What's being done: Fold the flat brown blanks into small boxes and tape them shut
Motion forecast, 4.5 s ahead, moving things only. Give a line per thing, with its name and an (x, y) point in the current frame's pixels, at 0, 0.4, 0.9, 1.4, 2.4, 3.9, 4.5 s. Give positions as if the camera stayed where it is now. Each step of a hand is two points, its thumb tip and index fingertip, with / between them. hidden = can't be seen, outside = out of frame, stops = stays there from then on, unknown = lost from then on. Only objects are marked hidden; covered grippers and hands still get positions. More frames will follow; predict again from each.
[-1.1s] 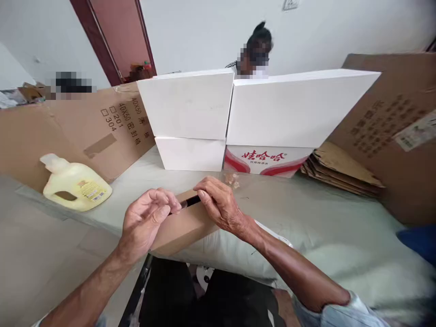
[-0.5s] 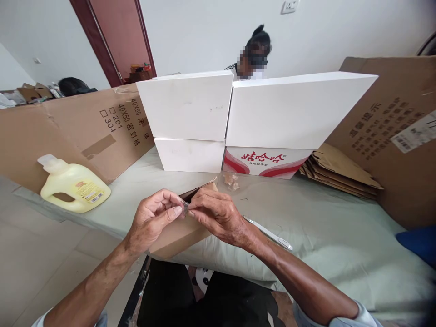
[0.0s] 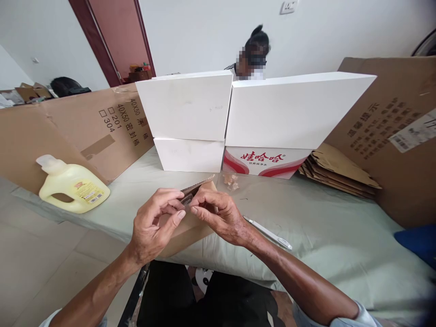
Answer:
small brown cardboard box: (185, 223) (185, 223) (185, 223) (185, 223) hidden (177, 232) (175, 229)
scrap of clear tape: (189, 209) (190, 206) (189, 208) (186, 213) (310, 166) hidden hidden
left hand: (182, 209)/(185, 194) (185, 209)/(194, 209) (185, 209)/(193, 208) (186, 213)/(189, 210) unknown
right hand: (191, 208)/(192, 215) (190, 208)/(193, 202) (190, 209)/(191, 214) (190, 209)/(181, 220) (301, 172)/(292, 161) (213, 223)/(202, 218) (199, 240)/(204, 229)

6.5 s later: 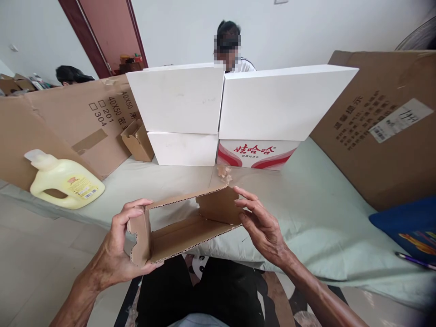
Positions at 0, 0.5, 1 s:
small brown cardboard box: (184, 225) (180, 228) (176, 221)
right hand: (241, 213)/(233, 205) (252, 220)/(252, 216) (262, 221)/(264, 224)

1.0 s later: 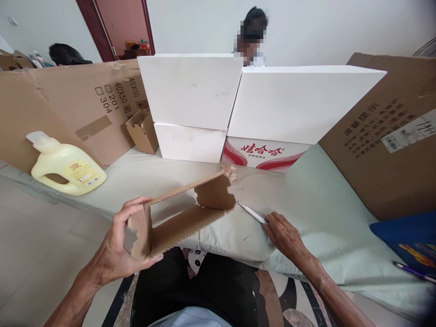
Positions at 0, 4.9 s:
small brown cardboard box: (183, 216) (320, 161)
left hand: (158, 243)/(144, 205) (150, 139)/(123, 127)
right hand: (264, 222)/(265, 225) (275, 207)/(275, 207)

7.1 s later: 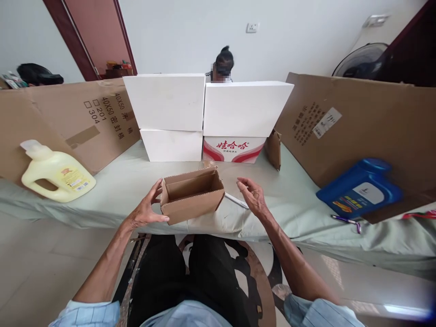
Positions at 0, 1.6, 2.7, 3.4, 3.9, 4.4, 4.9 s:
small brown cardboard box: (192, 195) (183, 201) (186, 205) (185, 189) (187, 193) (185, 197) (183, 200)
white craft knife: (236, 200) (236, 200) hidden hidden hidden hidden (235, 175)
left hand: (170, 218)/(163, 178) (153, 183)/(160, 194) (162, 202)/(160, 190) (160, 195)/(155, 183) (165, 214)/(159, 179) (160, 218)/(153, 186) (161, 223)/(152, 191)
right hand: (238, 182)/(235, 180) (207, 202)/(207, 185) (204, 207)/(202, 188) (198, 168)/(206, 178) (201, 166)/(200, 175) (213, 186)/(218, 186) (231, 165)/(229, 172)

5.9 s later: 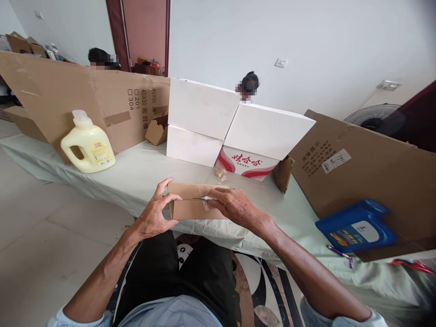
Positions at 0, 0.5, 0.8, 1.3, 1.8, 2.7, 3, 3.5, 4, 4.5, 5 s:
small brown cardboard box: (196, 202) (197, 202) (197, 203) (197, 203) (199, 200) (203, 196) (202, 196) (197, 203) (195, 204) (197, 206) (198, 208)
white craft knife: (213, 198) (214, 198) (214, 199) (228, 195) (236, 194) (255, 207) (294, 225) stops
scrap of clear tape: (206, 203) (206, 203) (206, 203) (206, 203) (206, 203) (206, 203) (206, 203) (206, 203) (211, 199) (215, 195) (218, 191)
left hand: (175, 216)/(180, 201) (175, 217)/(179, 203) (174, 217)/(180, 203) (175, 214)/(179, 203) (177, 210)/(185, 199) (173, 205)/(178, 198) (175, 206)/(175, 204) (171, 202)/(170, 191) (179, 201)/(177, 190) (202, 190)/(200, 188) (208, 186)/(208, 193)
right hand: (210, 198)/(205, 196) (210, 198)/(208, 194) (209, 200)/(207, 196) (211, 196)/(207, 196) (216, 195)/(211, 196) (246, 203)/(244, 205) (235, 197)/(229, 189) (238, 187)/(226, 179) (208, 190)/(205, 191) (210, 189)/(207, 188) (216, 186)/(211, 192)

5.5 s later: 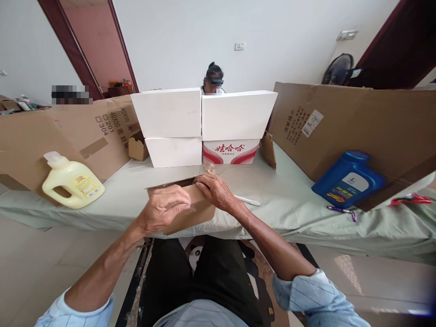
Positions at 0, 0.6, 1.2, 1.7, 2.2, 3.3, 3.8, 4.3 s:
small brown cardboard box: (185, 207) (178, 213) (175, 217) (173, 216) (177, 211) (178, 219) stops
scrap of clear tape: (191, 205) (179, 189) (175, 187) (163, 184) (142, 184) (182, 193) stops
left hand: (189, 201)/(190, 208) (179, 194)/(175, 186) (181, 187)/(173, 192) (169, 181)/(163, 187) (149, 179)/(144, 182) (185, 196)/(186, 195) (188, 191)/(184, 182) (185, 188)/(182, 189)
right hand: (196, 182)/(194, 187) (194, 194)/(194, 198) (196, 196)/(193, 199) (196, 198)/(195, 202) (196, 188)/(194, 192) (183, 193)/(184, 198) (186, 186)/(193, 198) (182, 189)/(183, 196)

